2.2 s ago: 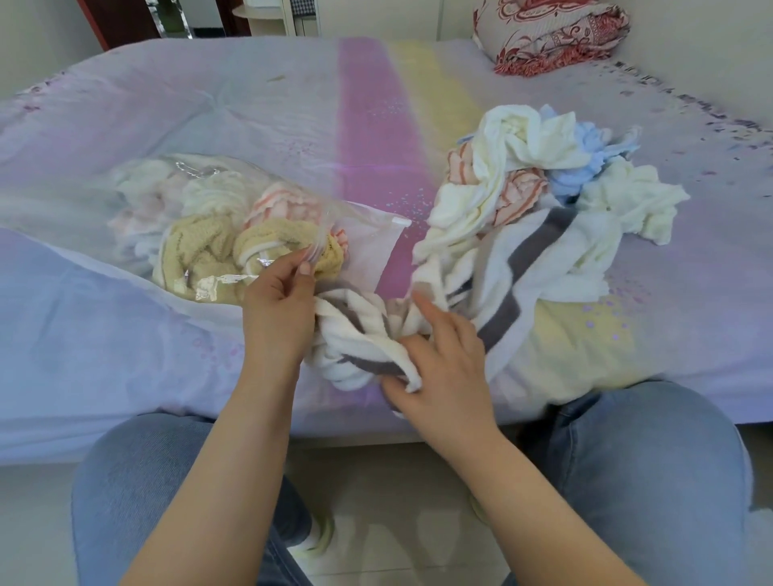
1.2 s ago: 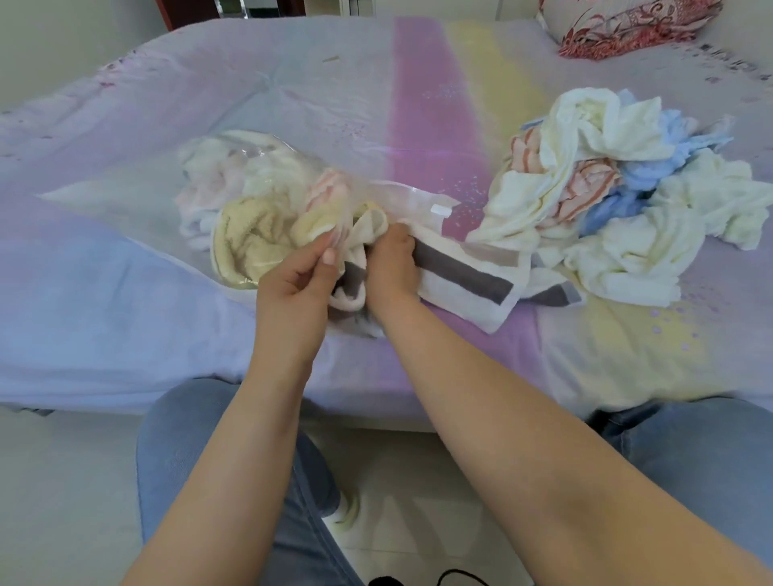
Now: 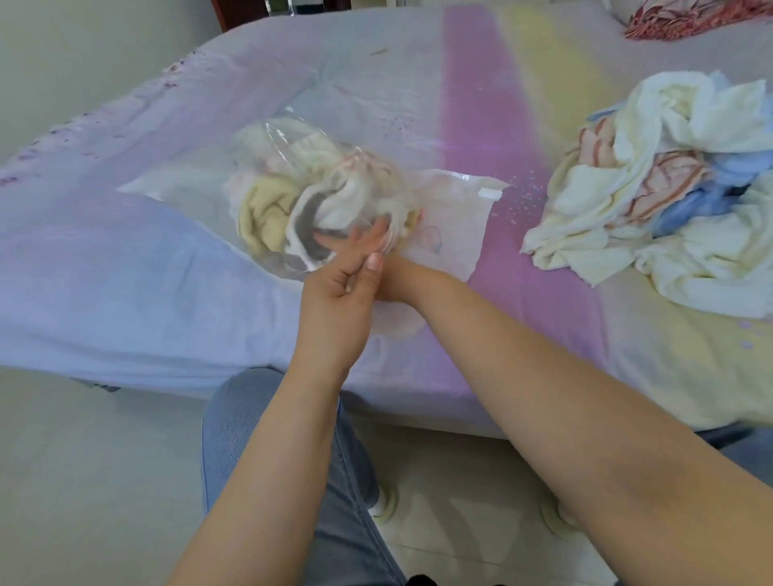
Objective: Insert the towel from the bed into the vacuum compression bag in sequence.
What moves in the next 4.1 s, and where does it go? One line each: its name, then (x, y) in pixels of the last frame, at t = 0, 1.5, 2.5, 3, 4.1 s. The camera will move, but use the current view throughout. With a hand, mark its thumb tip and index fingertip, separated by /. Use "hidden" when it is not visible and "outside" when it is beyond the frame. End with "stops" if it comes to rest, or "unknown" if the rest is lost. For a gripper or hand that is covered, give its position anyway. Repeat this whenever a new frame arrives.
clear vacuum compression bag: (320, 205) (341, 209) (335, 204) (324, 208) (311, 218)
white towel with gray stripes: (332, 217) (357, 231) stops
small white towel: (713, 266) (767, 243) (444, 271) (382, 252) (295, 247)
left hand: (375, 257)/(386, 223) (399, 249)/(404, 226) (387, 249)/(398, 228) (339, 253)/(354, 237) (323, 249)/(329, 226)
right hand: (356, 265)/(349, 255) (637, 268)/(677, 242) (452, 275)/(459, 245) (382, 296)/(372, 264) (400, 270)/(382, 257)

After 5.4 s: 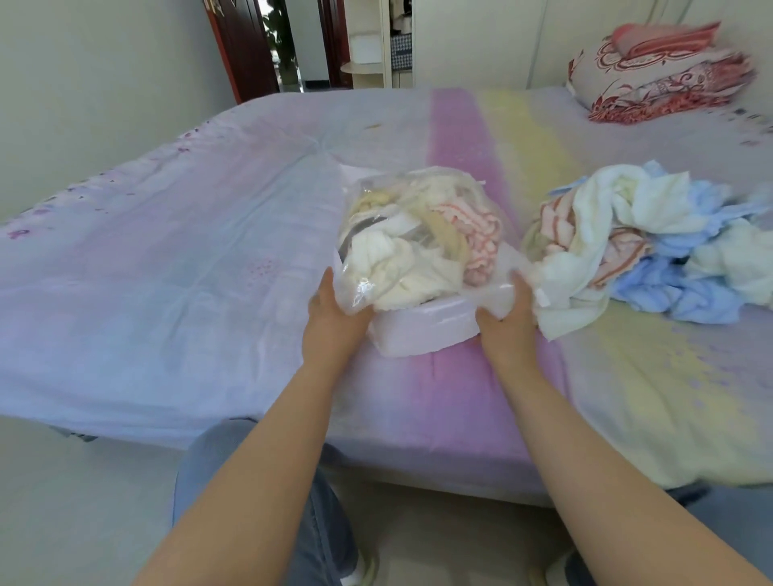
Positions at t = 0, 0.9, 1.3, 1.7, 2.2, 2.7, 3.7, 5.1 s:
clear vacuum compression bag: (423, 254) (429, 147) (401, 165) (389, 145) (381, 169) (398, 217) (408, 233) (420, 238)
long cream towel: (604, 217) (604, 217) (604, 217) (604, 217) (604, 217) (604, 217) (518, 313) (453, 262)
pink and orange striped towel: (616, 251) (616, 251) (616, 251) (616, 251) (616, 251) (616, 251) (616, 251) (591, 232)
left hand: (372, 303)/(329, 269) outside outside outside (328, 184)/(334, 196) (370, 260)/(366, 291) (419, 232)/(423, 242) (423, 219)/(439, 222)
right hand: (483, 307)/(513, 266) outside outside outside (482, 173)/(478, 178) (488, 271)/(477, 258) (506, 326)/(513, 319) (567, 254)/(567, 257)

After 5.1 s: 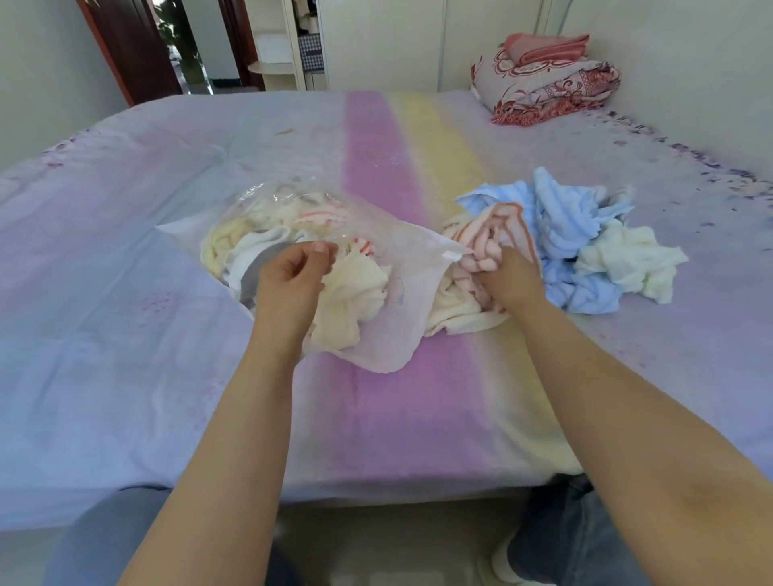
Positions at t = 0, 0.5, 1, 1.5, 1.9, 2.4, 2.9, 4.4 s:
clear vacuum compression bag: (320, 266) (312, 259) (317, 256) (318, 256) (324, 263) (321, 250) (324, 254) (333, 262)
pink and orange striped towel: (493, 239) (421, 301) (419, 316) (396, 320) (343, 275) (358, 260) (381, 247) (402, 270)
cream towel: (457, 308) (457, 308) (457, 308) (457, 308) (457, 308) (457, 308) (457, 308) (501, 358)
left hand: (321, 246)/(338, 248) (342, 234)/(353, 238) (366, 276)/(378, 270) (361, 277)/(380, 267) (319, 256)/(348, 247) (333, 234)/(361, 233) (346, 238)/(368, 247) (484, 358)/(469, 375)
right hand: (474, 262)/(474, 265) (392, 323)/(393, 293) (363, 336)/(379, 360) (409, 326)/(430, 311) (311, 323)/(336, 263) (353, 270)/(381, 233) (355, 269)/(369, 239) (515, 343)/(514, 325)

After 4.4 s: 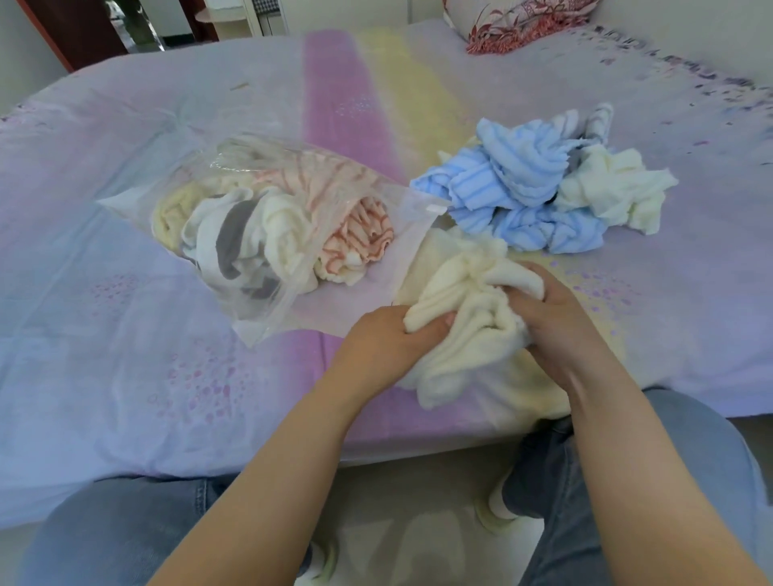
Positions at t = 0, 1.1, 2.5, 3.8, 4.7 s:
clear vacuum compression bag: (278, 224) (278, 224) (255, 215) (264, 223) (268, 226)
cream towel: (465, 312) (437, 310) (277, 195) (232, 211) (205, 233)
blue striped towel: (501, 169) (501, 169) (501, 169) (501, 169) (416, 287)
left hand: (453, 313)/(441, 332) (386, 262)/(375, 245) (235, 199)/(260, 198) (246, 209)/(266, 186) (337, 234)/(315, 196)
right hand: (486, 293)/(485, 273) (469, 285)/(460, 280) (281, 269)/(265, 239) (271, 258)/(265, 277) (436, 299)/(451, 307)

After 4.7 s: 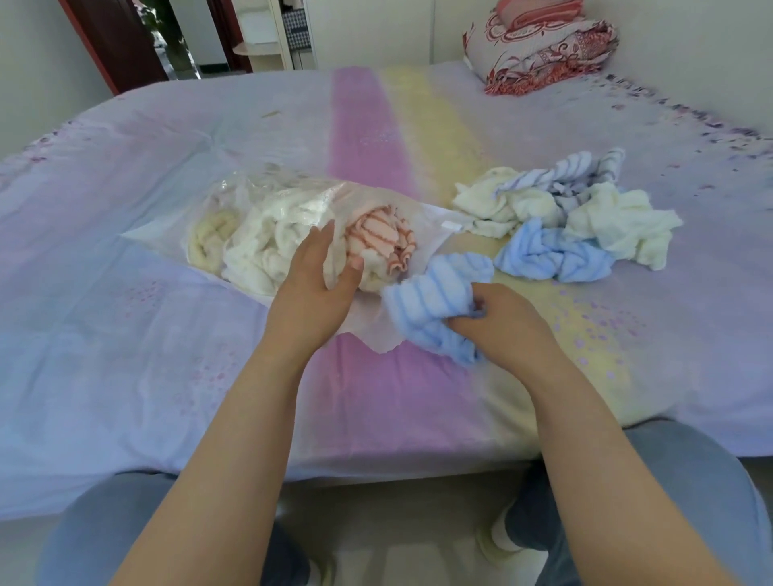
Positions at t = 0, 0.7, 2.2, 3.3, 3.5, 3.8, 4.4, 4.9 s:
clear vacuum compression bag: (302, 242) (300, 246) (296, 262) (295, 268) (288, 262) (289, 263) (301, 260) (294, 262)
blue striped towel: (437, 302) (400, 329) (320, 278) (289, 286) (270, 281) (289, 300) (315, 294) (315, 294)
blue striped towel: (553, 256) (553, 256) (553, 256) (553, 256) (553, 256) (553, 256) (547, 252) (529, 259)
left hand: (364, 252)/(344, 217) (324, 293)/(328, 247) (302, 366)/(324, 378) (313, 361)/(322, 372) (287, 362)/(299, 367) (292, 354)/(296, 344) (344, 354)/(355, 361) (365, 358)/(393, 371)
right hand: (450, 317)/(465, 326) (364, 307)/(367, 301) (332, 266)/(355, 254) (275, 313)/(278, 319) (279, 307)/(282, 313) (316, 316)/(325, 337) (505, 291)/(527, 266) (521, 276)/(536, 276)

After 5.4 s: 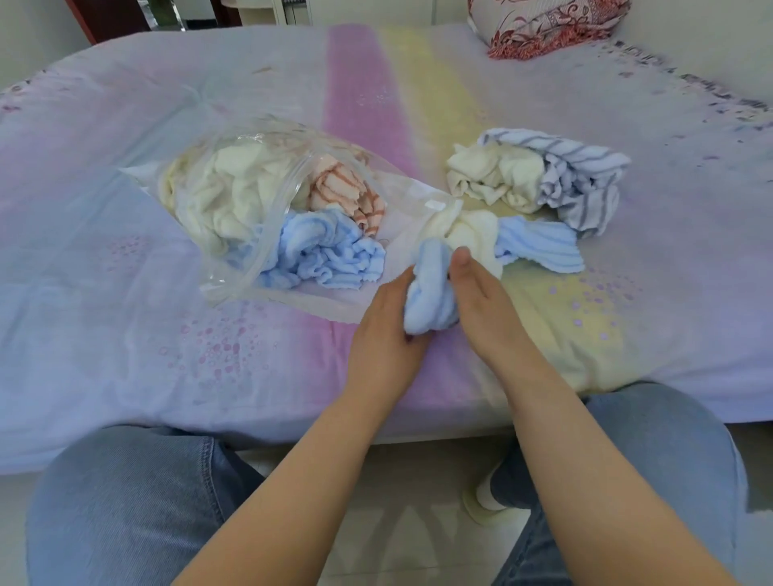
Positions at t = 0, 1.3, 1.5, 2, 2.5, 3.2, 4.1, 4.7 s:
blue striped towel: (465, 268) (442, 289) (442, 286) (419, 313) (442, 299) (438, 305) (320, 263) (308, 219)
pale ivory towel: (465, 232) (340, 267) (329, 265) (296, 266) stops
left hand: (432, 311)/(426, 271) (405, 368)/(375, 366) (403, 368)/(375, 374) (413, 368)/(388, 346) (432, 358)/(410, 327) (340, 312)/(357, 335) (315, 333)/(352, 362) (306, 338)/(342, 364)
right hand: (450, 251)/(428, 272) (389, 281)/(400, 249) (377, 260)/(391, 258) (458, 233)/(445, 221) (446, 279)/(458, 248) (433, 292)/(445, 301) (326, 311)/(285, 287) (299, 267)/(280, 248)

